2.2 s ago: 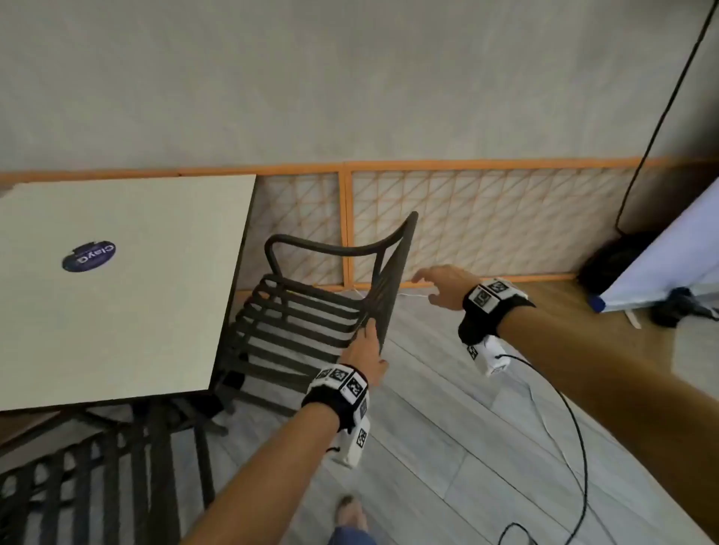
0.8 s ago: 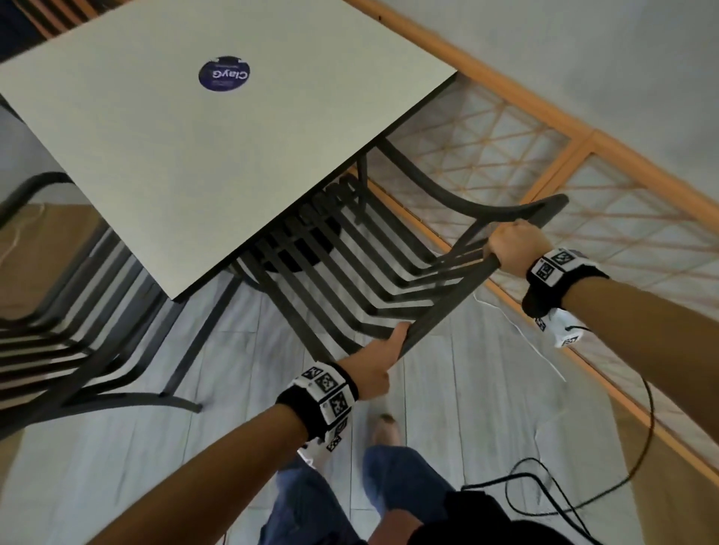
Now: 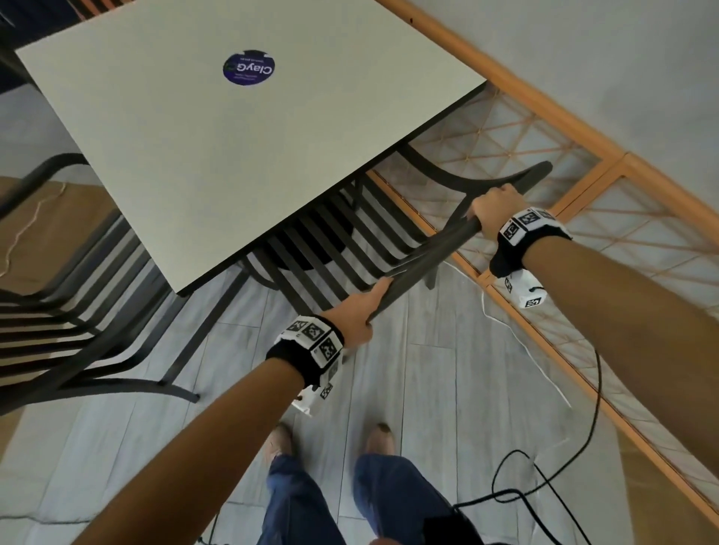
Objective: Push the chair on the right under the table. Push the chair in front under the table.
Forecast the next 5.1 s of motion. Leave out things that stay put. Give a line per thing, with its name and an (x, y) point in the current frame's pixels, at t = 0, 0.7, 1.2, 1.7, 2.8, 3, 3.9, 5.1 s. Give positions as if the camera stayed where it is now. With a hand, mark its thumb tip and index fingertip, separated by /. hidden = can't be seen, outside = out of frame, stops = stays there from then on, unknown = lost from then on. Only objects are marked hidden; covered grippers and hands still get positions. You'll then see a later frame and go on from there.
dark slatted armchair: (376, 242) (218, 293) stops
dark slatted armchair: (84, 309) (84, 309) outside (2, 298) outside outside (30, 232) (4, 138)
left hand: (368, 325)/(396, 281) outside/(193, 518) outside outside outside outside outside unknown
right hand: (474, 220)/(473, 224) (141, 341)/(142, 328) outside outside outside outside outside unknown

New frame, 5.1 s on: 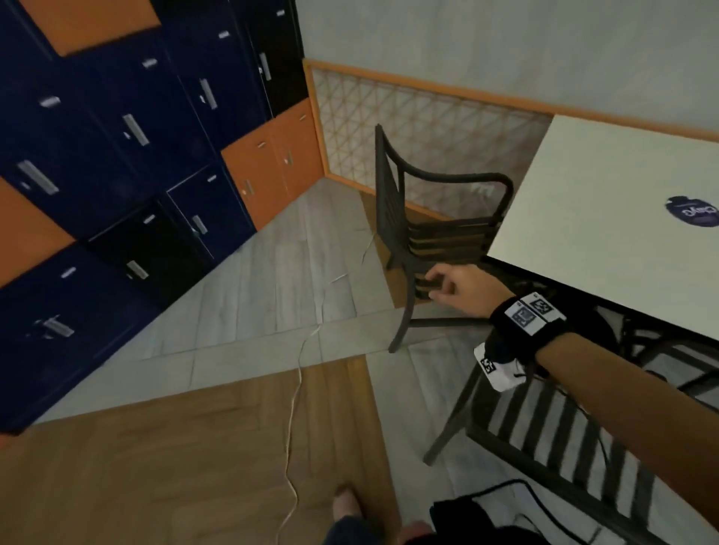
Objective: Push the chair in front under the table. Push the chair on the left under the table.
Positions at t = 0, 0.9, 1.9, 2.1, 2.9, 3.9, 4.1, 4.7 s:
dark slatted armchair: (433, 230) hidden (420, 177) (421, 171) (467, 167) (460, 181) stops

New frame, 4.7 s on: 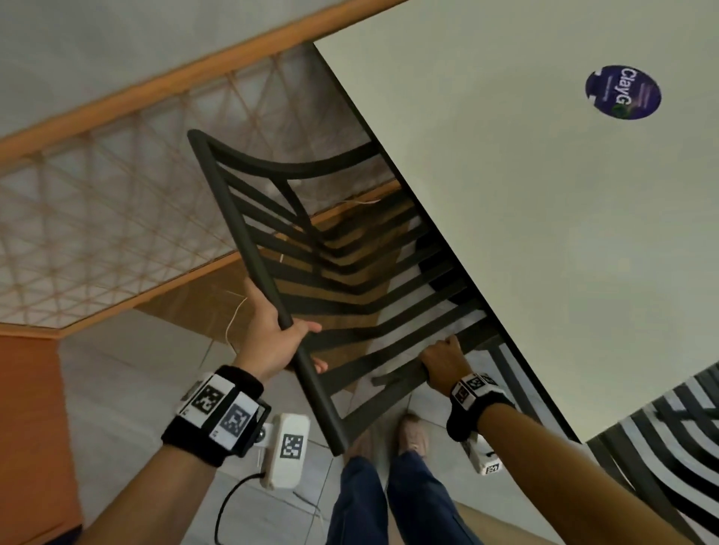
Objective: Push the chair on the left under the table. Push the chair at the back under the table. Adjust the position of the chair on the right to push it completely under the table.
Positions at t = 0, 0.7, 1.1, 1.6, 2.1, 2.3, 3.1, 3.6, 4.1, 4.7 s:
dark slatted armchair: (668, 455) (668, 455) (668, 455) (668, 455) outside outside outside outside outside outside
dark slatted armchair: (337, 281) (331, 280) (344, 296) stops
left hand: (310, 323)/(269, 261) (303, 327)/(278, 271) (362, 433)/(349, 353) outside/(699, 457) (710, 493)/(639, 464) (688, 484)/(643, 479) (665, 480)/(631, 449) (653, 486)/(620, 466) outside outside
right hand: (425, 363)/(424, 363) (423, 379)/(414, 355) (472, 434)/(445, 418) outside outside outside outside outside outside outside

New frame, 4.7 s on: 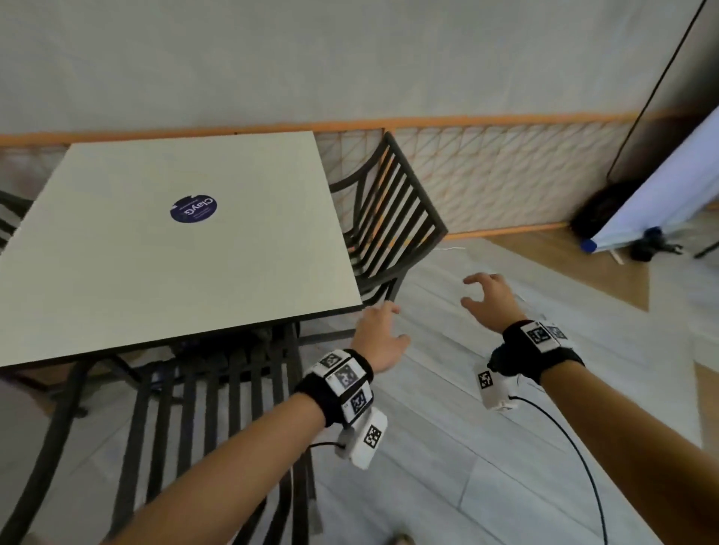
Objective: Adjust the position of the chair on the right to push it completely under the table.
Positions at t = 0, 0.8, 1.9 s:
left hand: (405, 336)/(397, 311) (398, 262)/(386, 256) (400, 272)/(390, 268)
right hand: (464, 301)/(467, 285) (428, 217)/(423, 194) (425, 212)/(431, 187)

